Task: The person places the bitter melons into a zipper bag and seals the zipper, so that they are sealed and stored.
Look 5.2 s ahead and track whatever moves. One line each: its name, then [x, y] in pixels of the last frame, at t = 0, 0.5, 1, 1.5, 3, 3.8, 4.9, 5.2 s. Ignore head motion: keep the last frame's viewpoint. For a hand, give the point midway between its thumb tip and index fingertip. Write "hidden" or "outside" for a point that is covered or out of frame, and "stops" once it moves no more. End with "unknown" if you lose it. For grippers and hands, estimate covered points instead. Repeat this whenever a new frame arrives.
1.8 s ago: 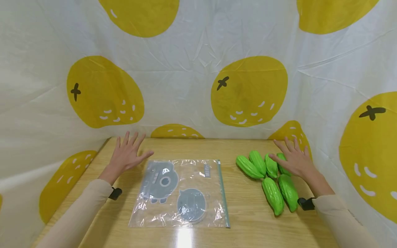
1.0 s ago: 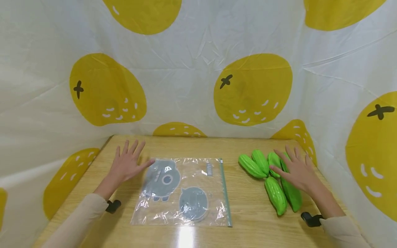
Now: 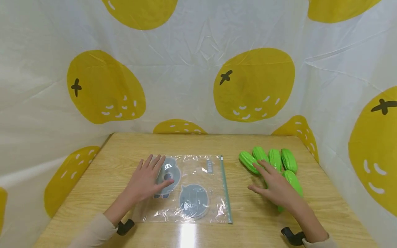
left hand: [172, 169] [191, 170] [211, 176] [224, 181] [226, 178] [223, 173] [216, 162] [216, 163]
right hand: [256, 176] [241, 178] [234, 179] [232, 180] [228, 179] [231, 185] [226, 181] [226, 181]

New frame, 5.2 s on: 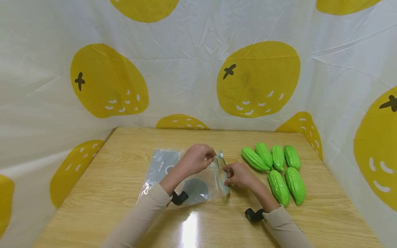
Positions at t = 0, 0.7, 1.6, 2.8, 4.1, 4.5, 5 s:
clear zipper bag with blue print: [185, 178] [180, 177] [176, 178] [174, 177] [171, 178] [169, 181] [166, 182]
left hand: [218, 159] [218, 160] [215, 162] [213, 161] [210, 165] [208, 168] [205, 170]
right hand: [228, 177] [225, 178] [256, 161] [300, 150] [300, 158] stops

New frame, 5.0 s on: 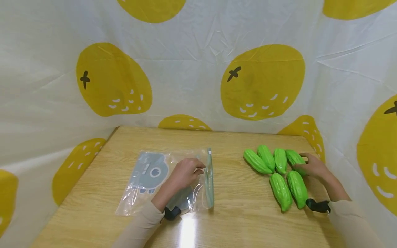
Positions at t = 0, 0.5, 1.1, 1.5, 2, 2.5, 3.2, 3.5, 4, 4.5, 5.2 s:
green bitter melon: [297, 161] [299, 157] [294, 150] [289, 147] [280, 147] [270, 149] [260, 154] [256, 156] [247, 161] [241, 165] [233, 169]
right hand: [303, 160] [307, 157] [302, 151] [297, 148] [287, 149] [277, 151] [268, 155] [263, 157] [254, 162] [248, 167] [239, 170]

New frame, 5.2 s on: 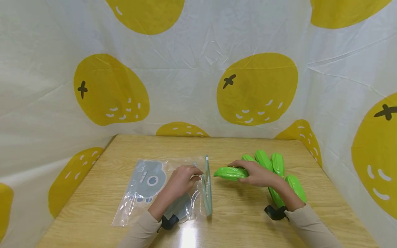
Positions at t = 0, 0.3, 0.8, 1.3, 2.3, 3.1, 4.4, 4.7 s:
green bitter melon: [231, 174] [228, 174] [224, 177] [220, 177] [214, 180] [210, 182] [207, 182] [205, 182]
right hand: [238, 174] [234, 175] [230, 178] [227, 178] [221, 181] [217, 184] stops

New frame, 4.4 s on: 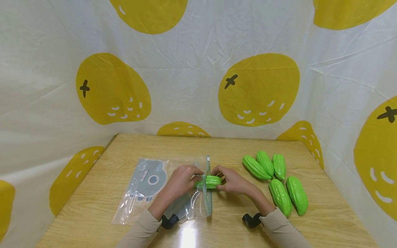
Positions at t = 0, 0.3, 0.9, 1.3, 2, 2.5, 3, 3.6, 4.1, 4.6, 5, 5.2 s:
green bitter melon: [208, 182] [206, 182] [203, 183] [201, 184] [196, 186] [192, 188] hidden hidden hidden hidden hidden hidden
right hand: [218, 183] [217, 183] [217, 185] [215, 186] [212, 186] [209, 187] [205, 188] [212, 184] [225, 179] [244, 174] [261, 171] [273, 170]

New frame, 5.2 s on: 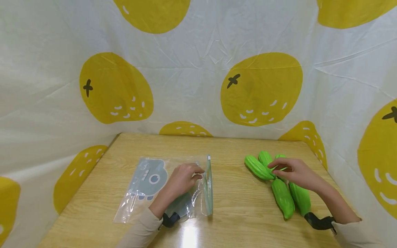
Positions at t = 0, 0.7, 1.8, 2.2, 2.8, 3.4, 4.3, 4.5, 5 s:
green bitter melon: [301, 197] [301, 197] [300, 197] [304, 194] [301, 182] [285, 177] [269, 174] [267, 173] [263, 171]
right hand: [275, 171] [298, 177] [305, 193] [309, 192] [307, 181] [292, 178] [275, 176] [273, 174] [269, 173]

